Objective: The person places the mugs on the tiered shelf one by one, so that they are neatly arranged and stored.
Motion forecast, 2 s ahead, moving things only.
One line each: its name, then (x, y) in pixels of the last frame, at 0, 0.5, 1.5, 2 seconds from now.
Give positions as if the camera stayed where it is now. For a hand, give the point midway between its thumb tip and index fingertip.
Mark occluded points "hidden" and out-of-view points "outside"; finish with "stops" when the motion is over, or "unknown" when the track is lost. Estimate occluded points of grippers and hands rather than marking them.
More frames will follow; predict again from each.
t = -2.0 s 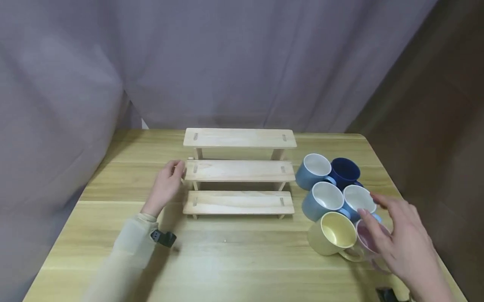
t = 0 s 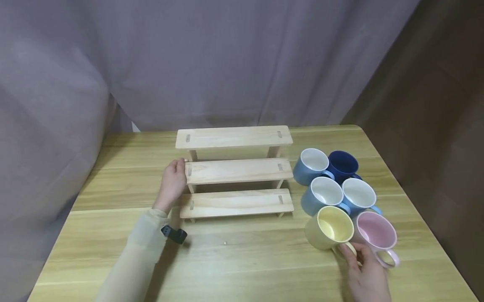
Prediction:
yellow mug: (330, 228) (330, 228) (323, 227) (301, 204)
right hand: (351, 244) (349, 245) (350, 242) (332, 219)

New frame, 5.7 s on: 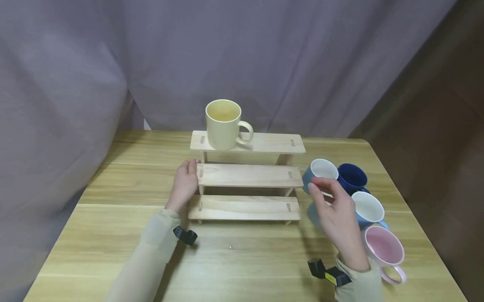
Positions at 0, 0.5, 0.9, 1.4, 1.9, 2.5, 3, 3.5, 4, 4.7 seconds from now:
pink mug: (380, 247) (380, 247) (380, 247) (380, 247) (380, 248) (380, 249) (381, 250) (377, 249) (381, 249) (390, 230)

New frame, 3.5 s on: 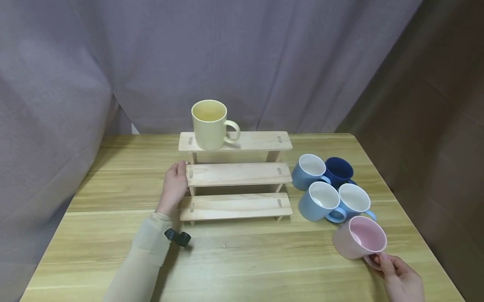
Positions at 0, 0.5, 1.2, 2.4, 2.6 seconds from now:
pink mug: (359, 237) (361, 236) (366, 217) (296, 135) (284, 129)
right hand: (383, 256) (385, 253) (394, 234) (330, 138) (318, 132)

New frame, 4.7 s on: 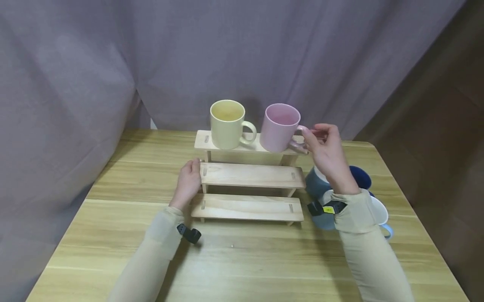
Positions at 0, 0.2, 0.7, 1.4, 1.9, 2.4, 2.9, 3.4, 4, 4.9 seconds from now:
light blue mug with white interior: (323, 216) (323, 216) (323, 216) (323, 216) (323, 216) (323, 216) (323, 216) (337, 204) (336, 205) (333, 207)
right hand: (317, 129) (331, 135) (368, 161) (389, 208) (376, 221) (369, 223) (364, 222) (364, 222) (364, 224) (350, 226)

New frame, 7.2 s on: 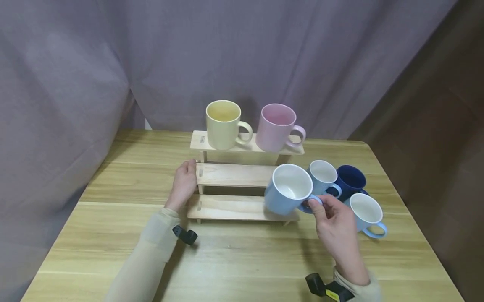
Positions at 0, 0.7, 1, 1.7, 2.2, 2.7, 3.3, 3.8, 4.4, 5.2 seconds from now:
light blue mug with white interior: (288, 189) (245, 175) (239, 172) (233, 170) (230, 169) stops
right hand: (316, 200) (271, 180) (264, 177) (257, 173) (255, 171) (255, 170) (256, 169) (275, 175) (317, 183) (381, 196)

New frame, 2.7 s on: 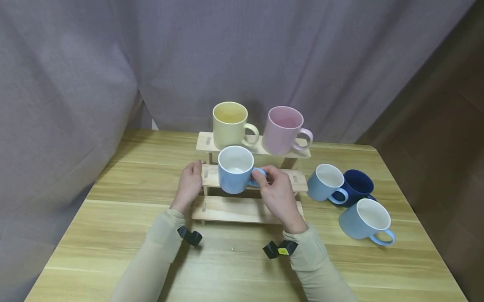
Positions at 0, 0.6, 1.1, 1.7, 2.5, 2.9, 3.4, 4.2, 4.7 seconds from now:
right hand: (260, 172) (262, 172) (281, 178) (323, 187) (389, 202) (399, 212) (406, 224) (396, 230) (392, 231)

